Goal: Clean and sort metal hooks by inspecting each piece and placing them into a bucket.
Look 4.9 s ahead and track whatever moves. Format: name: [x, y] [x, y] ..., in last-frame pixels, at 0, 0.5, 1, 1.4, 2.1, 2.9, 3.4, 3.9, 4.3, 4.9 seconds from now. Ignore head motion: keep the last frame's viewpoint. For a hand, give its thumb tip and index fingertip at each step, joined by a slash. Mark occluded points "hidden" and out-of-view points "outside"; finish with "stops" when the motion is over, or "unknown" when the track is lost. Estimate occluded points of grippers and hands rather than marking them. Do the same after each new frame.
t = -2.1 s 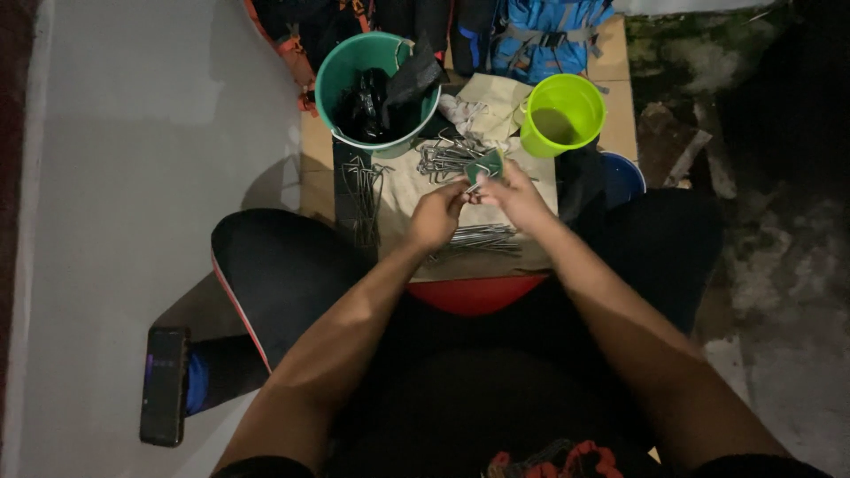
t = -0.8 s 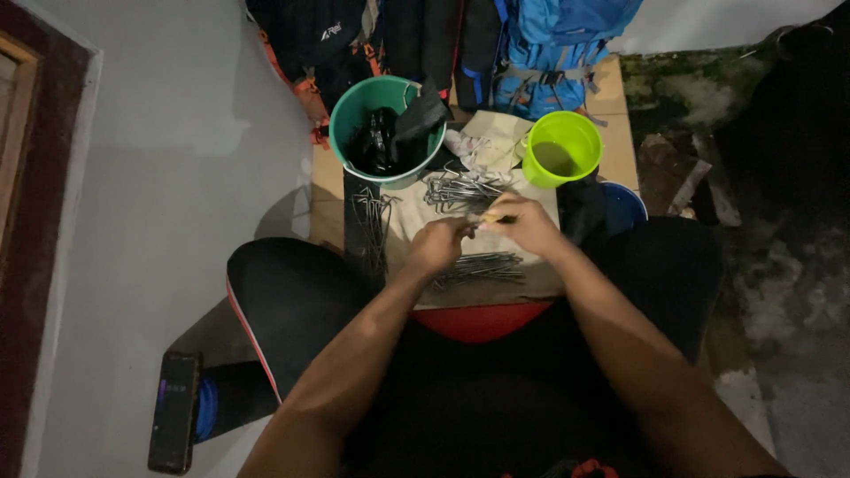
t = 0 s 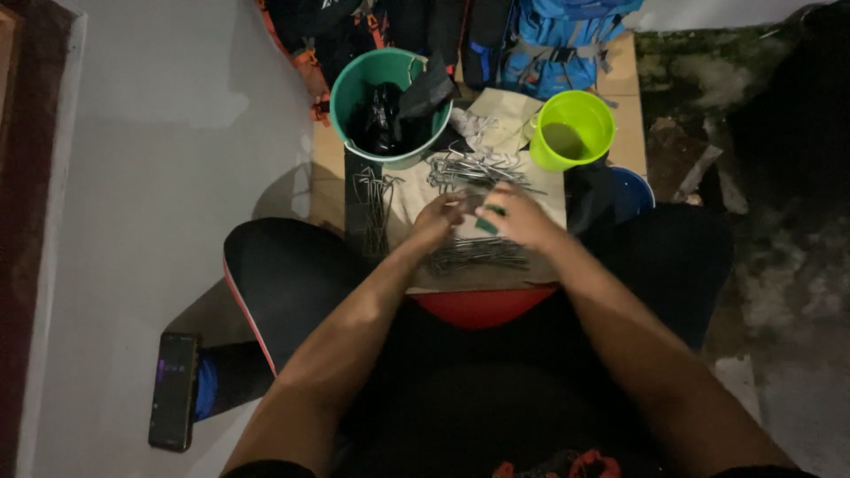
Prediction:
green and yellow scouring sponge: [489, 219] [492, 224] [491, 229] [508, 217] [507, 197] [484, 212] [466, 225] [474, 194] [485, 188] [483, 194]
thin metal hook: [465, 210] [475, 233] [470, 229] [474, 214] [475, 201] [467, 201] [457, 206] [472, 205] [481, 200] [479, 204]
left hand: [463, 207]/[462, 201] [464, 243]/[463, 233] [450, 236]/[446, 238] [452, 220]/[455, 224] [444, 207]/[449, 207] [455, 205]/[456, 203] [432, 188]/[443, 192] [473, 212]/[479, 219] stops
right hand: [478, 214]/[484, 214] [485, 226]/[484, 220] [480, 239]/[482, 231] [500, 215]/[494, 213] [500, 202]/[503, 199] [483, 210]/[483, 206] [464, 218]/[468, 228] [471, 205]/[467, 187] [483, 179]/[477, 175] [472, 202]/[474, 185]

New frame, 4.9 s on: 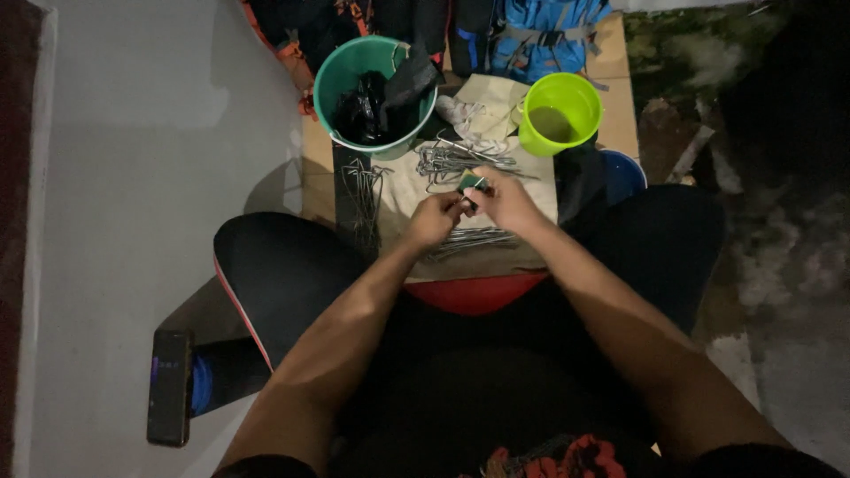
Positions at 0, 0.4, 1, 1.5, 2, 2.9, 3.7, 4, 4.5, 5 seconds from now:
green and yellow scouring sponge: [473, 183] [481, 199] [479, 202] [472, 212] [492, 187] [487, 183] [477, 198] [481, 190] [474, 187] [491, 167]
thin metal hook: [469, 194] [469, 202] [456, 191] [455, 207] [467, 201] [460, 197] [458, 199] [467, 201] [461, 189] [456, 180]
left hand: [468, 205]/[470, 214] [467, 209]/[470, 210] [445, 193]/[443, 187] [438, 196]/[433, 192] [459, 218]/[452, 204] [440, 218]/[439, 215] [447, 216]/[443, 211] [456, 224]/[462, 207] [455, 201]/[465, 196] [430, 198]/[436, 190]
right hand: [462, 192]/[464, 175] [466, 194]/[469, 186] [477, 198]/[487, 188] [456, 216]/[462, 214] [484, 192]/[484, 182] [484, 190]/[481, 166] [477, 199]/[465, 186] [484, 188]/[470, 174] [477, 197]/[466, 187] [496, 169]/[488, 154]

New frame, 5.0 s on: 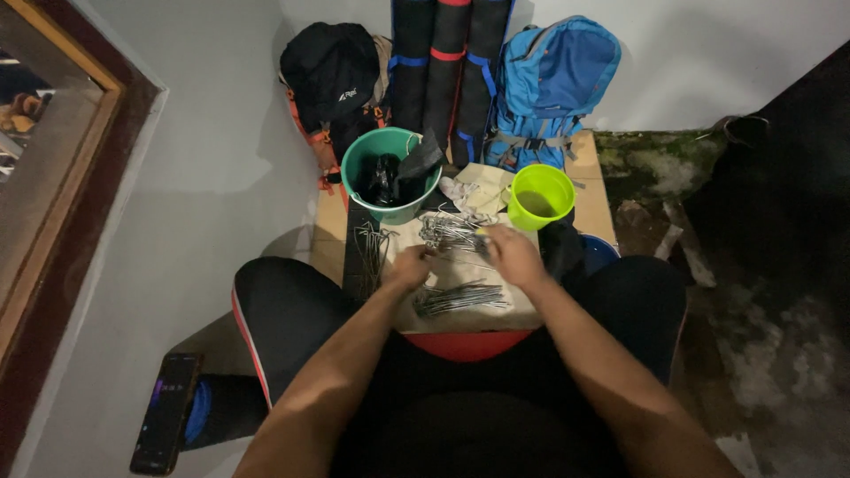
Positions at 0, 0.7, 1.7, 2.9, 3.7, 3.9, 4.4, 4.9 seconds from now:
green and yellow scouring sponge: [485, 242] [479, 253] [498, 254] [474, 273] [481, 263] [471, 275] [478, 267] [481, 268]
thin metal hook: [454, 250] [460, 255] [467, 253] [463, 273] [463, 264] [462, 274] [459, 263] [462, 265]
left hand: [431, 263]/[437, 257] [442, 259]/[448, 258] [441, 254]/[447, 252] [450, 275]/[463, 265] [447, 268]/[452, 257] [462, 277]/[464, 268] [439, 251]/[442, 247] [441, 261]/[442, 252]
right hand: [489, 244]/[482, 231] [483, 253]/[473, 246] [494, 254]/[497, 253] [474, 279]/[472, 265] [479, 272]/[482, 264] [471, 282]/[472, 279] [473, 272]/[478, 266] [477, 271]/[481, 266]

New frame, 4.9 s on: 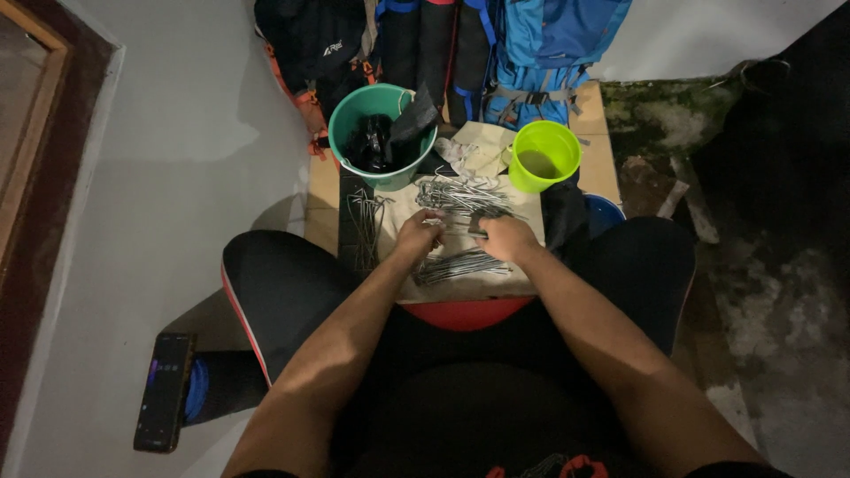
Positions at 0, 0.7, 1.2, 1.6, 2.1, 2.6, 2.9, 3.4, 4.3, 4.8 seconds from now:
thin metal hook: [462, 231] [461, 231] [460, 233] [461, 235] [461, 234] [461, 237] [461, 237] [462, 242] [460, 250] [461, 253]
left hand: [440, 227]/[441, 218] [443, 231]/[445, 221] [440, 219]/[446, 223] [444, 224]/[448, 229] [442, 229]/[448, 230] [447, 241]/[452, 230] [445, 238]/[453, 233] [448, 247]/[452, 242] [445, 251]/[446, 251] [445, 253]/[449, 250]

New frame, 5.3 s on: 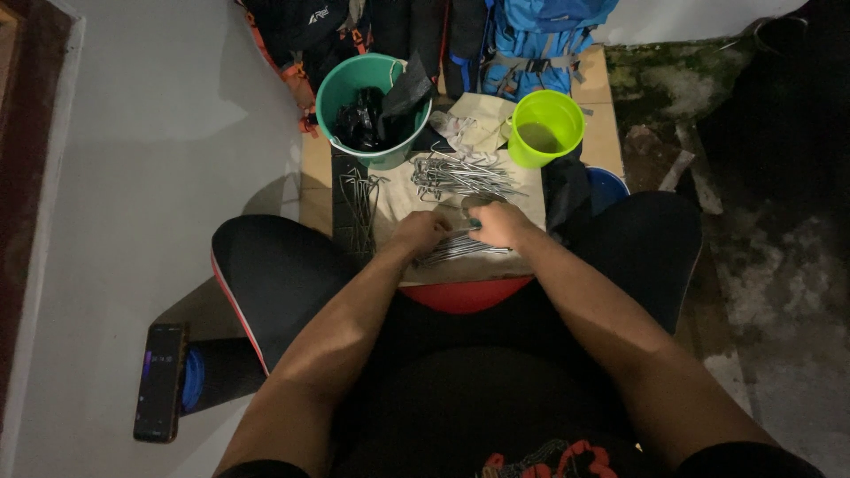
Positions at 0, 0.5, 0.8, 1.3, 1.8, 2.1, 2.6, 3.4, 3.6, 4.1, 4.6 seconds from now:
green and yellow scouring sponge: [475, 223] [476, 224] [476, 225] [475, 219] [483, 196] [489, 199] [457, 222] [467, 217] [468, 215] [477, 200] [476, 201]
thin metal hook: [458, 231] [459, 231] [458, 232] [455, 226] [457, 226] [457, 225] [441, 198] [423, 197] [429, 201] [448, 196] [454, 205]
left hand: [444, 232]/[448, 230] [440, 233]/[446, 233] [443, 236]/[447, 233] [433, 235]/[434, 237] [431, 231]/[434, 230] [438, 230]/[437, 226] [449, 222]/[446, 217] [434, 198]/[434, 202] [416, 194]/[418, 197] [425, 191]/[423, 187] [439, 215]/[437, 206]
right hand: [468, 233]/[473, 220] [468, 233]/[474, 221] [469, 233]/[473, 219] [469, 227]/[474, 218] [478, 203]/[480, 195] [487, 200]/[491, 192] [444, 235]/[448, 209] [459, 220]/[461, 228] [453, 216]/[469, 228] [476, 206]/[481, 208] [477, 206]/[480, 206]

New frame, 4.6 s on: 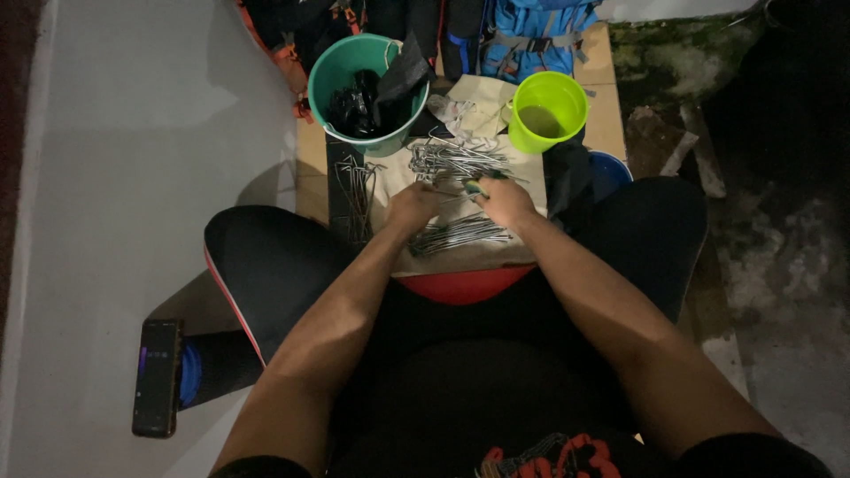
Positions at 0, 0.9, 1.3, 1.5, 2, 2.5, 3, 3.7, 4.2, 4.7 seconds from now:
green and yellow scouring sponge: [475, 190] [473, 200] [473, 204] [473, 204] [480, 207] [468, 211] [464, 190] [468, 187] [508, 159] [476, 219]
thin metal hook: [453, 194] [456, 215] [458, 227] [459, 228] [459, 222] [448, 232] [455, 205] [446, 188] [470, 222] [461, 224]
left hand: [438, 204]/[436, 195] [450, 223]/[442, 220] [450, 223]/[442, 222] [452, 225]/[443, 225] [443, 218]/[447, 217] [449, 225]/[452, 220] [459, 200]/[458, 205] [443, 179]/[439, 182] [454, 244]/[457, 234] [447, 215]/[450, 228]
right hand: [477, 195]/[480, 195] [472, 206]/[476, 198] [470, 211]/[476, 200] [472, 213]/[479, 206] [479, 207]/[482, 213] [466, 209]/[473, 220] [462, 201]/[463, 188] [465, 199]/[476, 186] [507, 168]/[516, 175] [478, 227]/[481, 215]

